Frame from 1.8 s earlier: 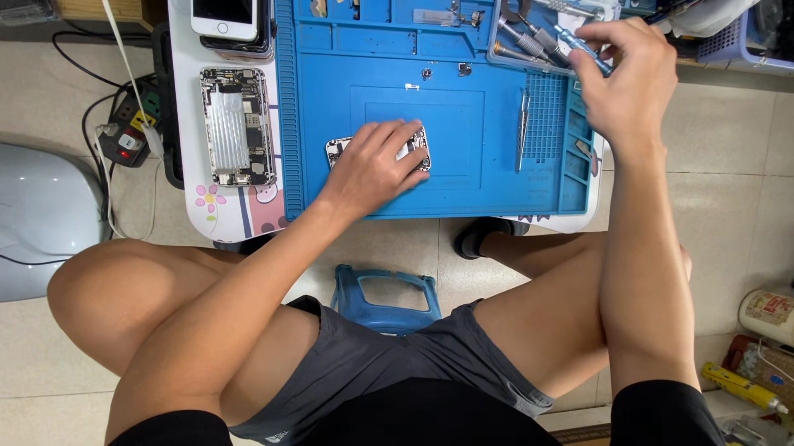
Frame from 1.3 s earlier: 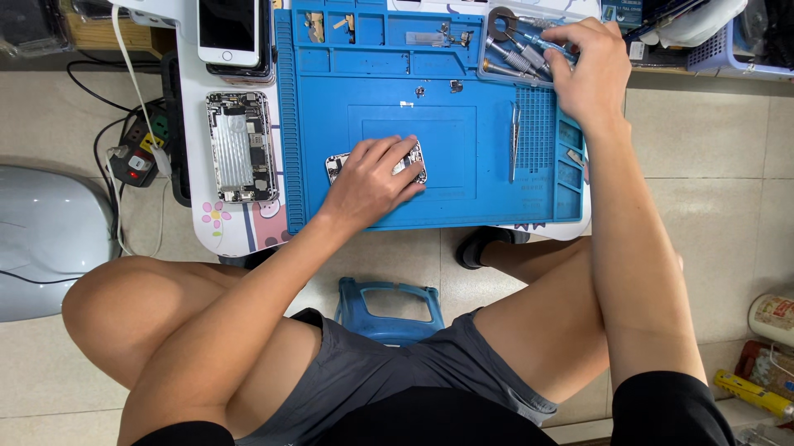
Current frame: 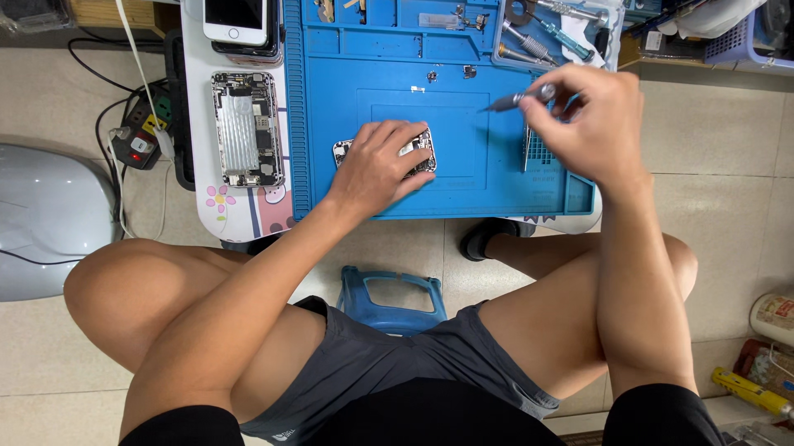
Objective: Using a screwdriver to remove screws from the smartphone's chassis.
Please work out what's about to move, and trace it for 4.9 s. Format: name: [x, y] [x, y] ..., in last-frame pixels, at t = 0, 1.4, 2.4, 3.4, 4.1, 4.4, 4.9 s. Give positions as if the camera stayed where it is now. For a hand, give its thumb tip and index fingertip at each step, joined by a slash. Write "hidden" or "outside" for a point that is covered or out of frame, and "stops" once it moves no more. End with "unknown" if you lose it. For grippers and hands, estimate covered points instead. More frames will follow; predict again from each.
grey precision screwdriver: [519, 100] [461, 140] [458, 142] [437, 145] [435, 145] [435, 135] [444, 140]
left hand: [433, 173]/[427, 153] [428, 178]/[427, 152] [427, 177]/[422, 154] [431, 179]/[421, 142] [418, 186]/[425, 133] [364, 198]/[363, 123] [371, 187]/[370, 119]
right hand: [522, 98]/[529, 98] [459, 140]/[462, 138] [456, 144]/[457, 139] [443, 130]/[440, 131] [445, 133]/[437, 128] [434, 127]/[443, 127] [445, 134]/[446, 125]

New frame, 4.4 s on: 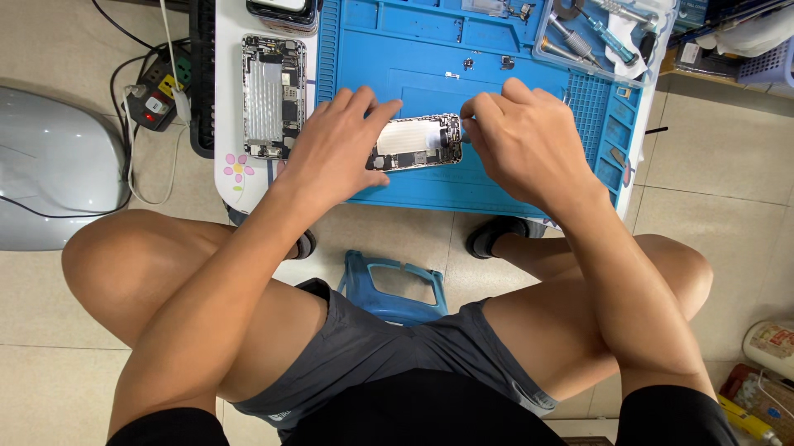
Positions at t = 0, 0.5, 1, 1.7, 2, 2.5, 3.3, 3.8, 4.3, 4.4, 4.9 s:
grey precision screwdriver: [469, 124] [478, 130] [485, 132] [486, 132] [486, 132] [484, 131] [485, 131] [481, 132] stops
left hand: [385, 182]/[394, 103] [396, 171]/[405, 99] [397, 171]/[407, 104] [394, 172]/[403, 104] [395, 173]/[404, 107] [395, 172]/[403, 108] [393, 175]/[399, 117] stops
right hand: [470, 116]/[479, 117] [480, 124]/[483, 114] [500, 118]/[490, 115] [494, 112]/[496, 115] [503, 121]/[494, 116] [500, 115]/[490, 113] [498, 112]/[493, 103] [488, 111]/[487, 103] [479, 109]/[488, 109] [488, 110]/[488, 105] [479, 113]/[485, 117]

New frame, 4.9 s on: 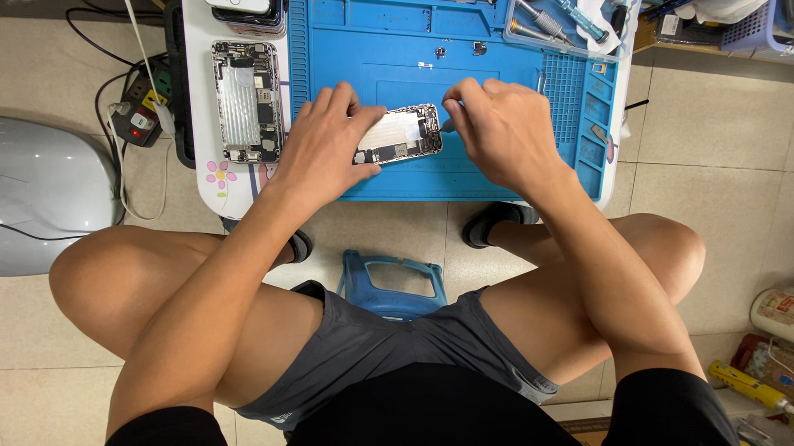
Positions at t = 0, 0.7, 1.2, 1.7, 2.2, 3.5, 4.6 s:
blue precision screwdriver: [581, 19] [581, 19] [581, 19] [581, 19] [581, 19] [581, 11] [601, 2]
grey precision screwdriver: [453, 123] [450, 127] [520, 85] [633, 11] outside [571, 19] [571, 19]
left hand: [375, 171]/[380, 111] [388, 166]/[389, 118] [421, 160]/[430, 125] [424, 155]/[429, 135] [425, 154]/[430, 133] [425, 158]/[425, 132] [394, 159]/[403, 137]
right hand: [452, 101]/[460, 105] [451, 113]/[457, 110] [542, 69]/[531, 64] outside/[647, 0] [619, 9]/outside [592, 22]/[597, 16] [632, 2]/[623, 7]

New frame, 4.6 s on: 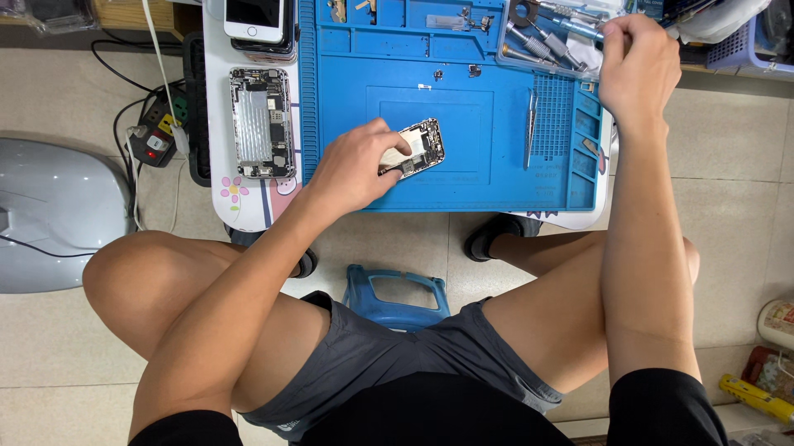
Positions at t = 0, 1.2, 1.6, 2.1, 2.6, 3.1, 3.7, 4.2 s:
opened smartphone chassis: [397, 152] [411, 150] [413, 150] stops
blue precision screwdriver: [586, 30] [539, 85] [576, 108] [547, 118] [540, 115] [509, 126] [502, 119] [533, 97]
left hand: [397, 175]/[405, 154] [420, 176]/[413, 140] [416, 176]/[409, 137] [419, 175]/[407, 144] [422, 172]/[408, 143] [452, 153]/[456, 139] [444, 139]/[447, 133] [439, 132]/[438, 134]
right hand: [615, 29]/[607, 34] [517, 87]/[520, 97] [579, 94]/[567, 104] [553, 103]/[539, 114] [544, 103]/[532, 114] [516, 113]/[497, 124] [510, 106]/[488, 116] [517, 89]/[511, 97]

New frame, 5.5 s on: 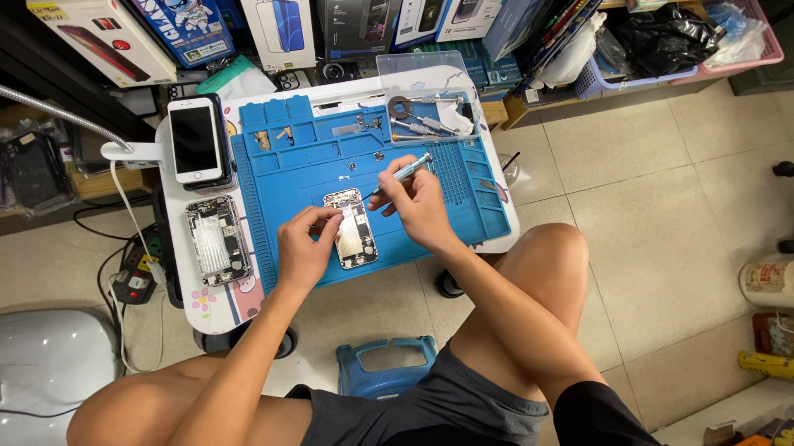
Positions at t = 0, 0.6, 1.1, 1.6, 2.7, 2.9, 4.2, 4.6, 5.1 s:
blue precision screwdriver: [401, 175] [399, 180] [399, 172] [401, 172] [405, 177] [406, 178] [380, 208] stops
left hand: [338, 216]/[341, 215] [357, 207]/[360, 201] [357, 201]/[358, 193] [356, 198]/[357, 189] [363, 195]/[363, 186] [363, 196]/[363, 186] [359, 239]/[354, 216] stops
right hand: [381, 175]/[382, 181] [380, 177]/[377, 185] [380, 171]/[377, 181] [378, 171]/[377, 181] [382, 177]/[383, 183] [383, 177]/[383, 183] [363, 213]/[369, 215] stops

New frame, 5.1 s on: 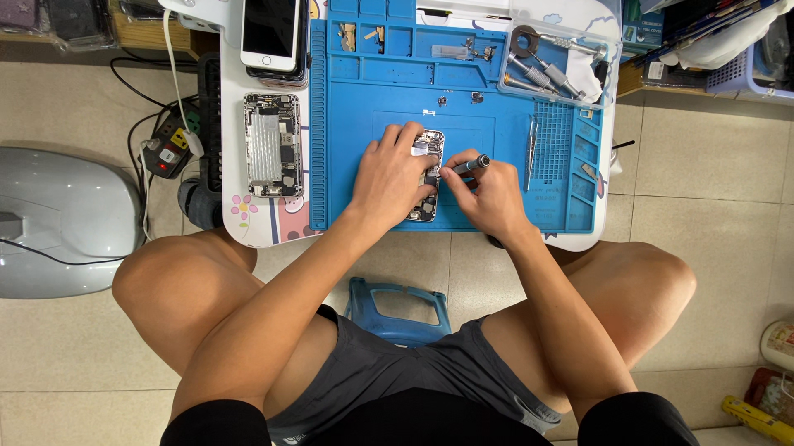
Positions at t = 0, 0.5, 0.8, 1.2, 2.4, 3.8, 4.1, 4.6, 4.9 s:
blue precision screwdriver: [464, 166] [464, 167] [463, 168] [463, 168] [458, 164] [444, 170] stops
right hand: [445, 170]/[450, 171] [445, 168]/[448, 169] [444, 171]/[449, 171] [445, 171]/[449, 171] [438, 166]/[439, 150] [445, 159]/[451, 165] stops

